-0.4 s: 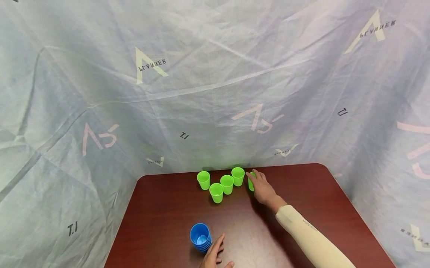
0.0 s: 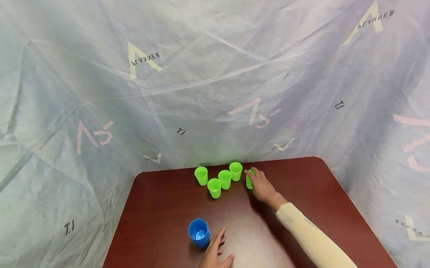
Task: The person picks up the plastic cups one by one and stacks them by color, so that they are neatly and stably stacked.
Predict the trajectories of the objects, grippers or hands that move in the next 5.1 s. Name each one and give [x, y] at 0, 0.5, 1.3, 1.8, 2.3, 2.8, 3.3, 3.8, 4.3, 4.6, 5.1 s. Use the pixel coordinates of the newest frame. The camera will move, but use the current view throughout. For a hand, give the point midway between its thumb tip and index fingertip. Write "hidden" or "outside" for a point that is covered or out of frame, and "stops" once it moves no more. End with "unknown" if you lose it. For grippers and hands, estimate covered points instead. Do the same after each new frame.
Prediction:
green plastic cup: [250, 180] [248, 186] [245, 198] [242, 208] [238, 224] [238, 231] [236, 234] [234, 236] [235, 241] stops
left hand: [231, 242] [232, 237] [231, 234] [233, 235] [235, 235] [237, 236] [237, 238] [238, 237] [237, 241] stops
right hand: [250, 178] [248, 183] [245, 194] [241, 202] [237, 216] [237, 230] [235, 239] [233, 242] [231, 234] [223, 219] [214, 197]

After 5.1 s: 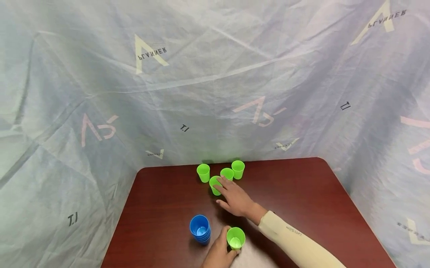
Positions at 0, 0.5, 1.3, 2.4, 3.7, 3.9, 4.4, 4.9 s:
green plastic cup: [215, 185] [215, 185] [213, 189] [223, 200] [234, 227] [235, 229] [233, 228] [234, 234]
right hand: [216, 194] [213, 190] [216, 189] [218, 193] [226, 220] [228, 222] [228, 227] [227, 236]

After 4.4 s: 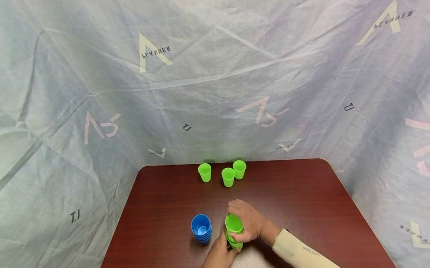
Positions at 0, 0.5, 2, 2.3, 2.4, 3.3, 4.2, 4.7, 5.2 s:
green plastic cup: [234, 229] [235, 235] stops
green plastic cup: [228, 177] [228, 177] [228, 177] [228, 177] [228, 177] [228, 177] [225, 181] [224, 184] [224, 192]
right hand: [229, 227] [228, 236] [228, 210] [227, 204] [226, 200] [223, 183] [226, 180] [224, 183] [223, 185]

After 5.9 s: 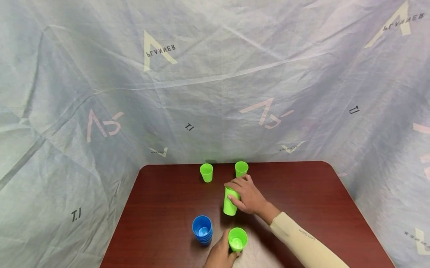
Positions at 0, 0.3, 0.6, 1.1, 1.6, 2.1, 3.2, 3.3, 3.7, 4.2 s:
green plastic cup: [230, 202] [233, 208] [235, 215] [238, 224] [238, 227] [237, 236] stops
right hand: [226, 191] [228, 196] [229, 204] [230, 214] [230, 224] [229, 236] [231, 220] [231, 218] [231, 208] [233, 189]

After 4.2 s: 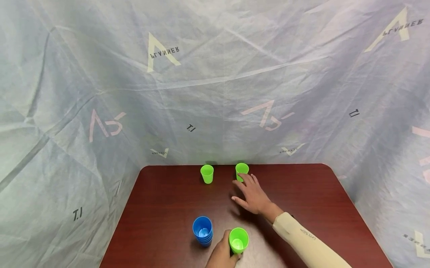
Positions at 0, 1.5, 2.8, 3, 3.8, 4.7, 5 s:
green plastic cup: [242, 171] [238, 170] [236, 175] [236, 176] [239, 188] [242, 217] [243, 226]
right hand: [233, 190] [235, 172] [236, 177] [236, 178] [237, 193] [240, 220] [240, 226]

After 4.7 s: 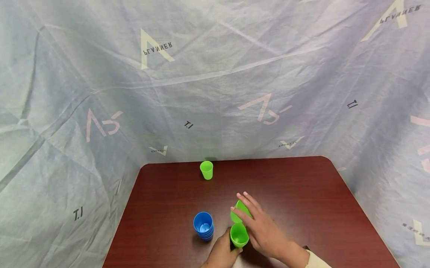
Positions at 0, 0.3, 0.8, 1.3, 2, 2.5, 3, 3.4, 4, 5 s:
green plastic cup: [239, 212] [241, 221] [239, 228] [238, 234] [240, 234] [240, 235] [241, 233] stops
right hand: [239, 215] [239, 221] [235, 228] [231, 235] [232, 234] [232, 212] [225, 200] [216, 194] [209, 186] [203, 176]

